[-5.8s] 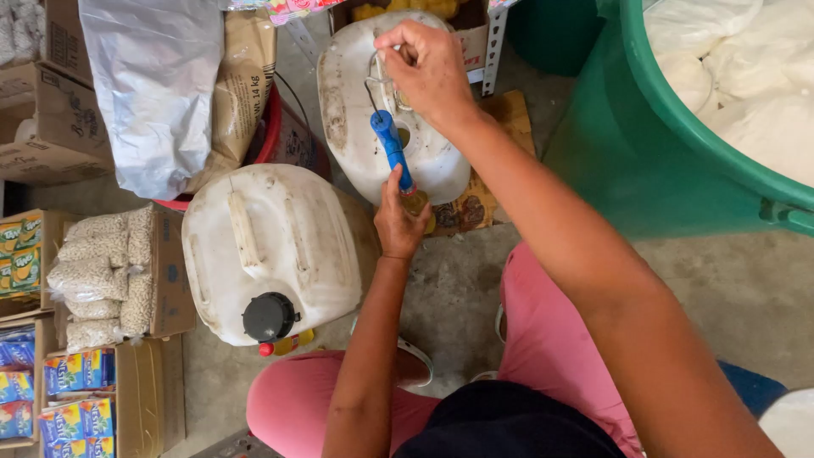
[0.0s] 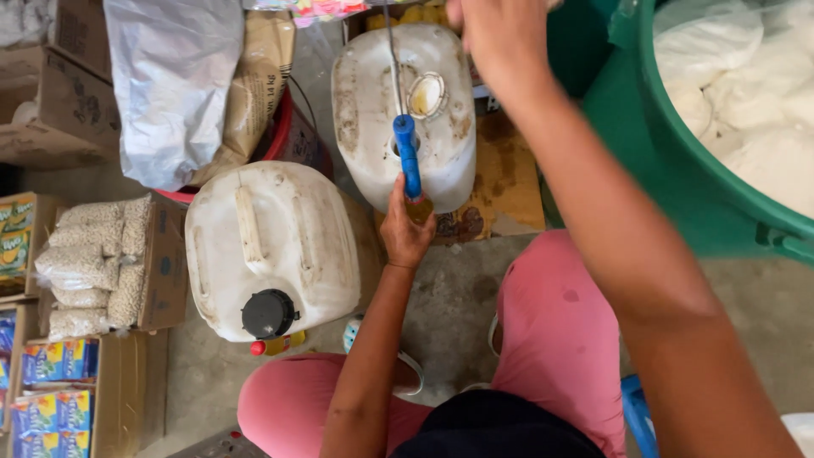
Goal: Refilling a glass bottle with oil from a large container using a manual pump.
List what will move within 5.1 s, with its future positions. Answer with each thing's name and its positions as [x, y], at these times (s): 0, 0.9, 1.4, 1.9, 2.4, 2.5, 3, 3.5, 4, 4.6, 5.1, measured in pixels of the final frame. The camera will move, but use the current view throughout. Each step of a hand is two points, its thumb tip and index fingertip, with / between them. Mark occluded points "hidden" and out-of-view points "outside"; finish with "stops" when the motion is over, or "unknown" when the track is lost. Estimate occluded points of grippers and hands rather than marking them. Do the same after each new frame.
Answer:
glass bottle with red label: [417, 209] [425, 198] [425, 202] [426, 196] [429, 197] [428, 199] [432, 201] [433, 203] [437, 202] [442, 202] [463, 193]
blue manual pump with wire plunger: [406, 146] [409, 128] [409, 128] [409, 125] [412, 127] [411, 128] [411, 137] stops
left hand: [430, 208]/[399, 174] [438, 202]/[404, 165] [437, 204]/[405, 169] [442, 211]/[412, 177] [444, 210]/[416, 178] [444, 211]/[416, 180] [446, 213]/[417, 182] [448, 214]/[417, 181] [446, 220]/[429, 201] [453, 218]/[425, 188] [462, 211]/[435, 181]
right hand: outside/[456, 17] [411, 154]/[437, 159] [414, 151]/[438, 157] [414, 146]/[438, 157] [417, 150]/[444, 161] [416, 150]/[442, 161] [444, 142]/[454, 164] [459, 185]/[460, 185] [330, 234]/[307, 213] [446, 151]/[451, 140] [467, 217]/[476, 188]

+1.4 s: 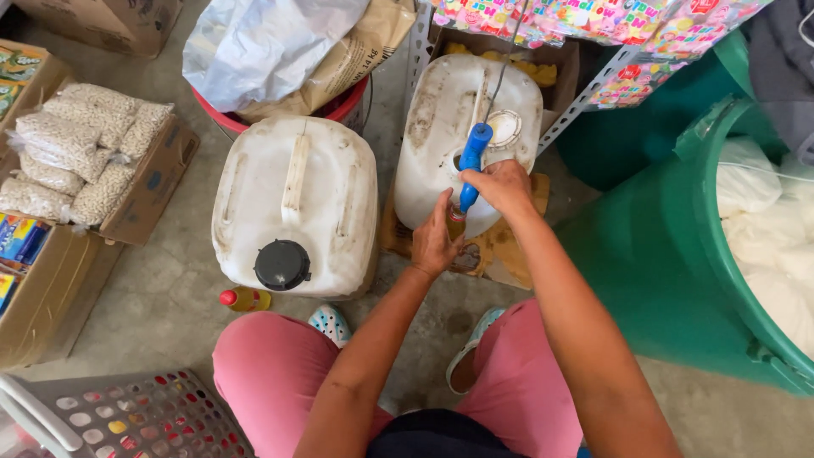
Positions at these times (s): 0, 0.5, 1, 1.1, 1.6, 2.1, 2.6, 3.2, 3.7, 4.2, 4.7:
glass bottle with red label: [454, 225] [455, 220] [457, 222] [455, 223] [458, 226] [458, 228] [461, 229] [464, 230] [482, 230] [465, 231] [474, 230]
left hand: [463, 231]/[449, 188] [463, 239]/[450, 198] [465, 238]/[453, 200] [464, 240]/[452, 202] [466, 242]/[452, 204] [467, 243]/[452, 204] [463, 248]/[453, 225] [468, 249]/[455, 213] [480, 245]/[467, 209] [465, 244]/[454, 208] [474, 243]/[459, 205]
right hand: [463, 176]/[482, 190] [467, 172]/[483, 190] [468, 176]/[486, 195] [467, 176]/[484, 195] [493, 179]/[492, 201] [489, 222]/[489, 222] [370, 221]/[358, 194] [496, 188]/[505, 180] [474, 252]/[491, 229] [456, 245]/[475, 236] [460, 254]/[467, 255]

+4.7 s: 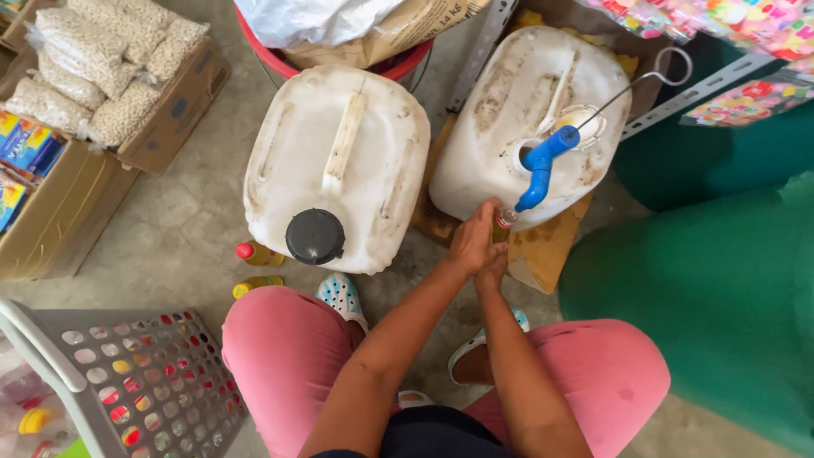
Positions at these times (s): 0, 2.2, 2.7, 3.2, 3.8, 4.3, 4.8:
glass bottle with red label: [501, 226] hidden hidden hidden [507, 256] [493, 246] [518, 250]
red bottle cap: hidden hidden hidden hidden [472, 263] [513, 228] [539, 234]
left hand: [504, 247]/[497, 204] outside/[116, 450] [191, 453]/[165, 435] outside/[131, 453] [470, 278]/[473, 257] [514, 240]/[514, 221] [546, 247]/[539, 226]

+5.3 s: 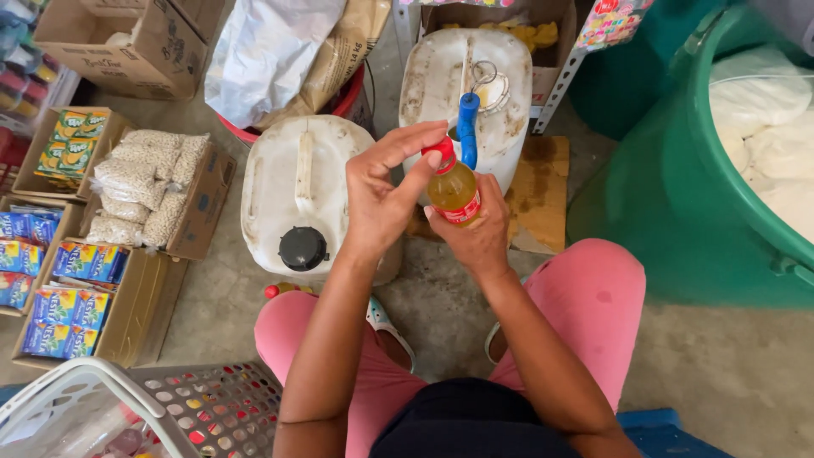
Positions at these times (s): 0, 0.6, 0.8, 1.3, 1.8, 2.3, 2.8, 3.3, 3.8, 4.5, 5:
glass bottle with red label: [453, 190] [454, 189] [451, 190] [449, 193] [413, 207] [408, 209] [428, 212] [480, 217] [520, 204] [511, 211] [518, 187]
red bottle cap: [438, 149] [434, 144] [428, 144] [431, 148] [388, 176] [381, 174] [430, 178] [421, 210] [418, 222] [420, 201] [422, 173]
left hand: [436, 156]/[438, 134] [446, 164]/[434, 139] [445, 162]/[427, 143] [442, 161]/[436, 127] [402, 193]/[395, 156] [400, 187]/[387, 140] [438, 210]/[434, 155] [449, 168]/[433, 167] [432, 240]/[429, 239] [428, 226]/[426, 219] [434, 131]/[436, 135]
right hand: [428, 208]/[457, 178] [427, 209]/[458, 169] [424, 210]/[455, 169] [422, 212]/[453, 175] [395, 224]/[424, 188] [394, 227]/[422, 191] [413, 231]/[434, 197] [463, 224]/[486, 210] [494, 209]/[526, 196] [486, 212]/[508, 203] [493, 193]/[521, 182]

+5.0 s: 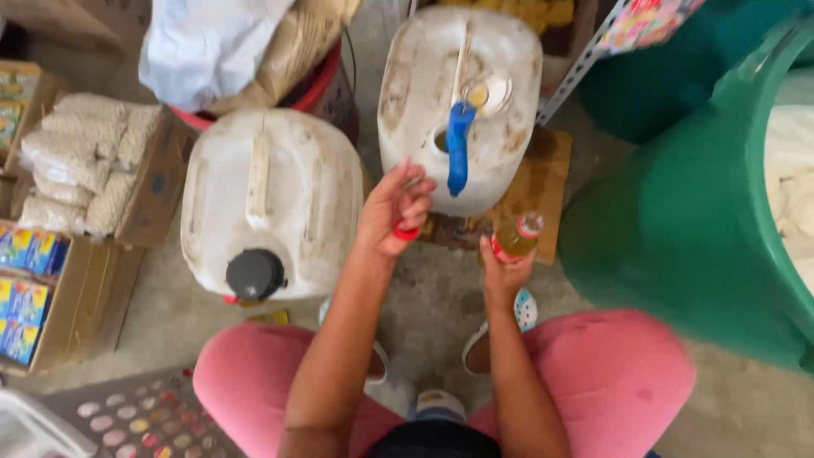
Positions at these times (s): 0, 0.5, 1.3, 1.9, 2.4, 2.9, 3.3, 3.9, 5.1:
glass bottle with red label: [514, 239] [510, 244] [507, 245] [443, 295] [431, 304] [428, 297] [453, 282] [461, 286] [455, 301]
blue manual pump with wire plunger: [457, 141] [432, 137] [448, 152] [463, 165] stops
red bottle cap: [404, 232] hidden hidden [385, 270] [409, 280] [398, 280] [408, 319] [394, 274] [444, 299]
left hand: [420, 185]/[422, 188] [440, 188]/[443, 183] [486, 107]/[487, 97] [379, 217]/[390, 222] [420, 244]/[422, 235] [392, 243]/[400, 254] [405, 287]/[410, 299] [389, 267]/[404, 252] [452, 304]/[437, 281]
right hand: [485, 244]/[517, 232] [481, 242]/[510, 231] [479, 244]/[507, 237] [416, 308]/[438, 276] [409, 321]/[425, 289] [408, 316]/[424, 278] [427, 297]/[446, 276] [435, 300]/[459, 270] [432, 310]/[454, 280]

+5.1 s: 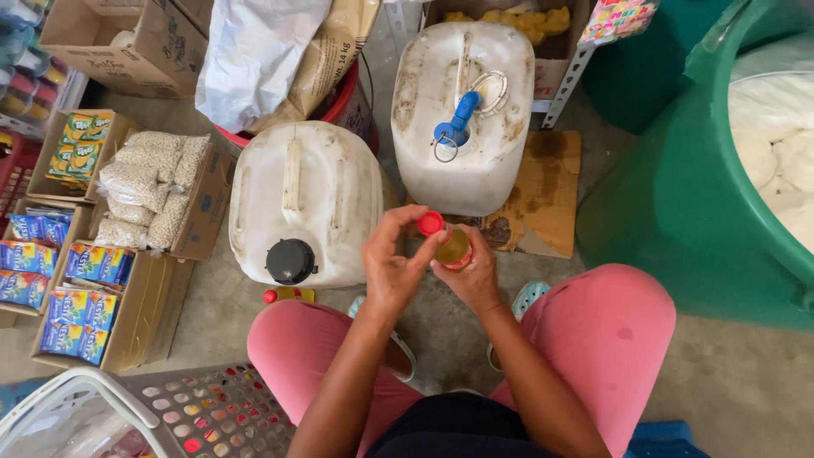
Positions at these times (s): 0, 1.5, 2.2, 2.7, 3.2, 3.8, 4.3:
glass bottle with red label: [452, 248] [441, 229] [430, 226] [435, 224] [506, 219] [515, 216] [512, 210]
red bottle cap: [430, 224] [407, 217] [397, 258] [389, 287] [428, 330] [440, 344] hidden
left hand: [439, 234]/[426, 213] [419, 252]/[448, 182] [422, 211]/[395, 170] [435, 200]/[411, 168] [414, 260]/[411, 262] [414, 315]/[417, 305] [474, 358]/[479, 352]
right hand: [432, 258]/[450, 229] [416, 249]/[441, 221] [408, 246]/[433, 210] [409, 244]/[434, 209] [467, 241]/[495, 219] [477, 228]/[503, 204] [476, 224]/[506, 197]

